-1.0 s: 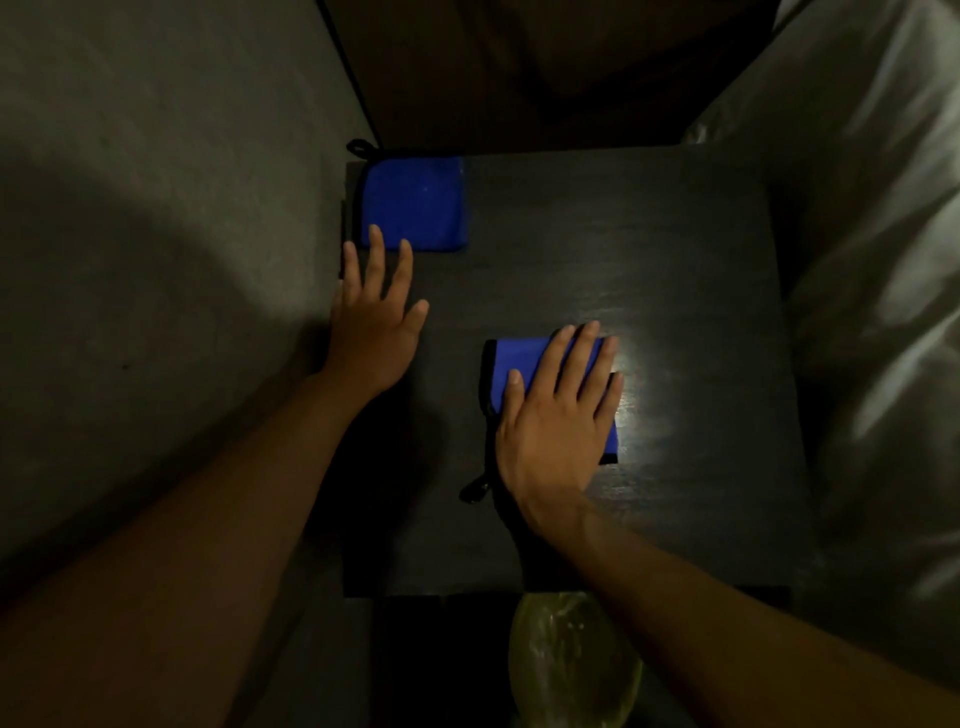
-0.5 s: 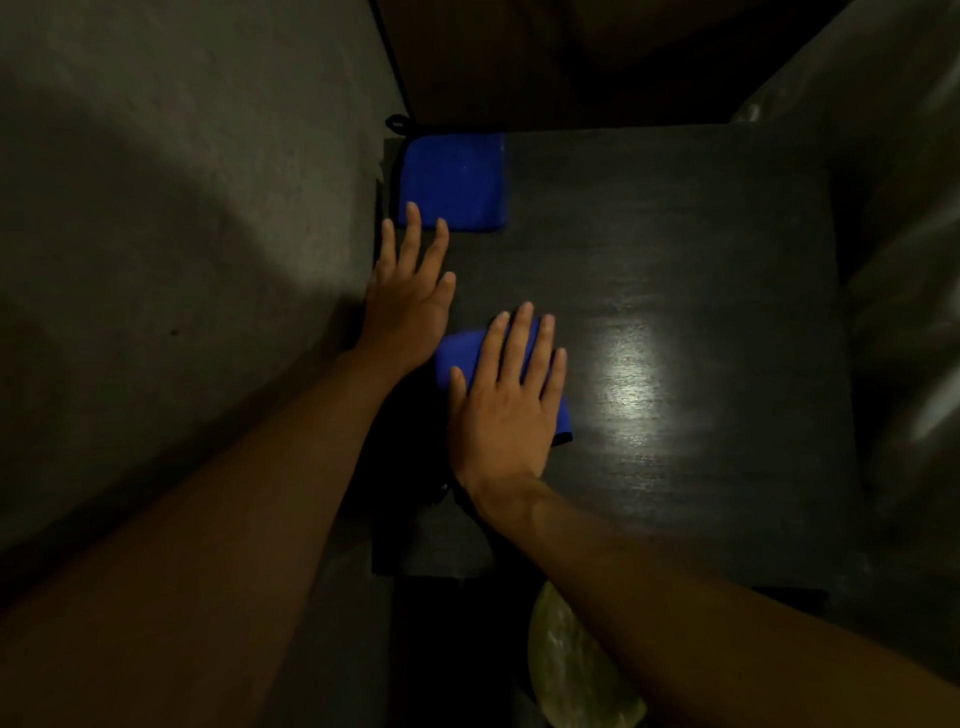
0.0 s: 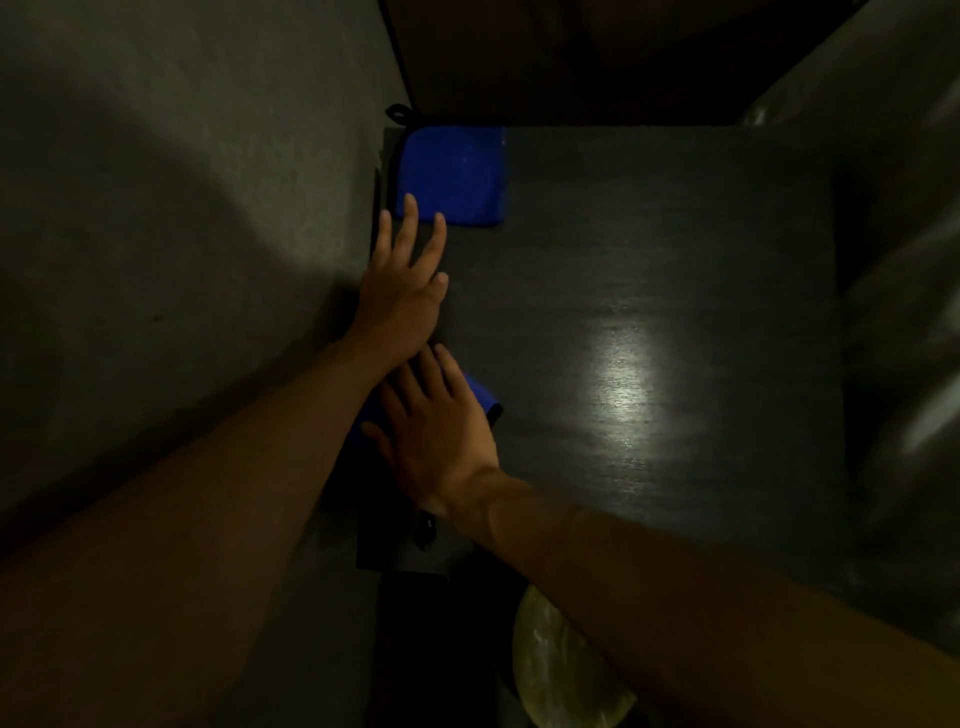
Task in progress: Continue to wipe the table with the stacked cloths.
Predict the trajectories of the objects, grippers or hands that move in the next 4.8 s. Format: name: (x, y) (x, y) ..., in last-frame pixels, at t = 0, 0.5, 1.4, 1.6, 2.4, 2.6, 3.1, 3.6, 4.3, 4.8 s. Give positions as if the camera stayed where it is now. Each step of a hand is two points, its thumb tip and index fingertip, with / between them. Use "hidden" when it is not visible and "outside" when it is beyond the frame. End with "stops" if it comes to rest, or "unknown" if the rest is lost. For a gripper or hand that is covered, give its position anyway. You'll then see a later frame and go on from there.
folded blue cloth with black trim: (432, 416) (468, 455) (568, 438) (610, 439) (777, 439) (792, 441) (786, 457) (768, 479) (694, 492) (530, 490)
left hand: (441, 275)/(440, 215) (441, 278)/(437, 213) (441, 276)/(438, 211) (440, 280)/(437, 214) (443, 278)/(435, 211) (443, 279)/(439, 213) (445, 304)/(434, 252) stops
right hand: (367, 421)/(375, 358) (450, 485)/(403, 446) (525, 494)/(506, 419) (574, 505)/(541, 431) (724, 476)/(709, 404) (734, 463)/(737, 392) (753, 464)/(744, 396) (726, 478)/(754, 408) (651, 490)/(688, 428) (487, 496)/(535, 432)

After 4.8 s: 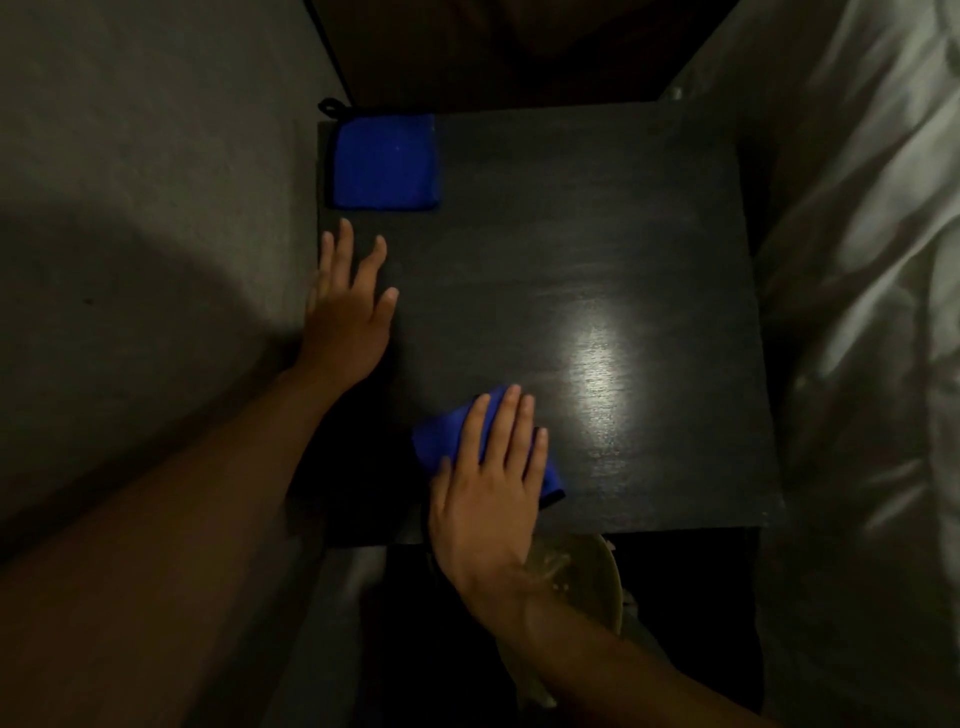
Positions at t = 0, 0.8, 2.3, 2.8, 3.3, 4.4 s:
folded blue cloth with black trim: (487, 455) (373, 496) (717, 423) (698, 249) (641, 162) (502, 150)
left hand: (390, 290)/(375, 238) (391, 288)/(377, 236) (391, 287)/(378, 236) (387, 291)/(375, 240) (419, 175)/(388, 113) (422, 151)/(410, 94)
right hand: (447, 465)/(489, 401) (351, 541)/(324, 480) (689, 428)/(701, 369) (667, 246)/(688, 197) (602, 162)/(610, 112) (471, 151)/(479, 92)

